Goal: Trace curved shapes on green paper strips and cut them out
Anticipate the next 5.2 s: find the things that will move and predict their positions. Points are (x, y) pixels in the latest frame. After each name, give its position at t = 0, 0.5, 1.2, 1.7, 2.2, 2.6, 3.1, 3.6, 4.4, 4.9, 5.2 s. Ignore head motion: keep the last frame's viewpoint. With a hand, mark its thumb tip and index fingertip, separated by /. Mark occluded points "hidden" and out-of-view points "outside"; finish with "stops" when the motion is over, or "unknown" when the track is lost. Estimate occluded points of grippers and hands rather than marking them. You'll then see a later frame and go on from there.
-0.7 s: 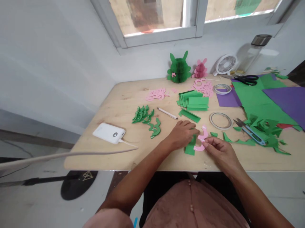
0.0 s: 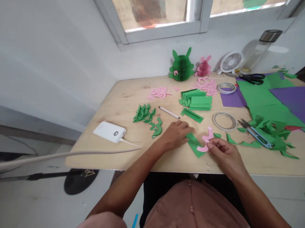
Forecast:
pink wavy paper template: (207, 140) (207, 140) (189, 139) (185, 140) (185, 140) (186, 141) (187, 142) stops
folded green paper strip: (195, 144) (187, 138) (187, 141) (186, 140) (187, 141) (187, 141) stops
left hand: (186, 138)/(191, 133) (179, 142)/(176, 147) (178, 150)/(185, 148) (178, 151)/(184, 147) (180, 151)/(185, 148) (181, 154)/(186, 148) (184, 155)/(189, 149) (180, 145)/(185, 139) (187, 149)/(188, 138) stops
right hand: (206, 143)/(206, 146) (206, 143)/(206, 147) (190, 143)/(190, 143) (192, 147)/(189, 141) (190, 151)/(186, 143) (191, 152)/(187, 144) (192, 154)/(188, 144) stops

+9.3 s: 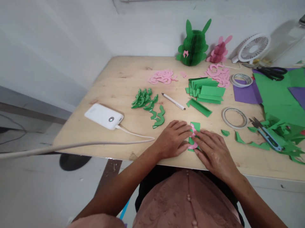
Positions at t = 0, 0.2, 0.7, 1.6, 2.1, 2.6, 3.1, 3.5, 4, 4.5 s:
left hand: (189, 145)/(194, 135) (190, 145)/(194, 135) (189, 145)/(194, 135) (189, 144)/(193, 134) (189, 143)/(193, 134) (189, 143)/(193, 134) (186, 138)/(192, 134) stops

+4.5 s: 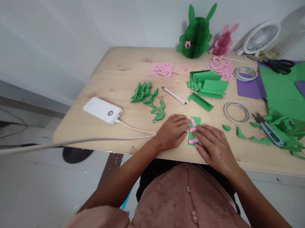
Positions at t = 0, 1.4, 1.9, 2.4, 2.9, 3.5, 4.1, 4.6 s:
left hand: (187, 133)/(191, 131) (187, 135)/(191, 131) (186, 134)/(193, 128) (186, 133)/(188, 132) (188, 134)/(191, 132) (189, 135)/(193, 130) (187, 132)/(194, 129) (183, 130)/(192, 123)

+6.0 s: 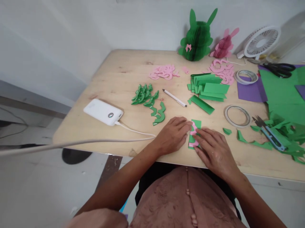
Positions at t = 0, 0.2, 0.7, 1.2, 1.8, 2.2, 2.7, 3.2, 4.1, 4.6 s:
left hand: (186, 134)/(193, 132) (187, 134)/(192, 133) (187, 135)/(193, 133) (191, 142)/(193, 132) (191, 142)/(193, 131) (190, 142)/(193, 131) (188, 140)/(193, 132) (187, 139)/(192, 132) (190, 142)/(193, 132) (190, 142)/(193, 132)

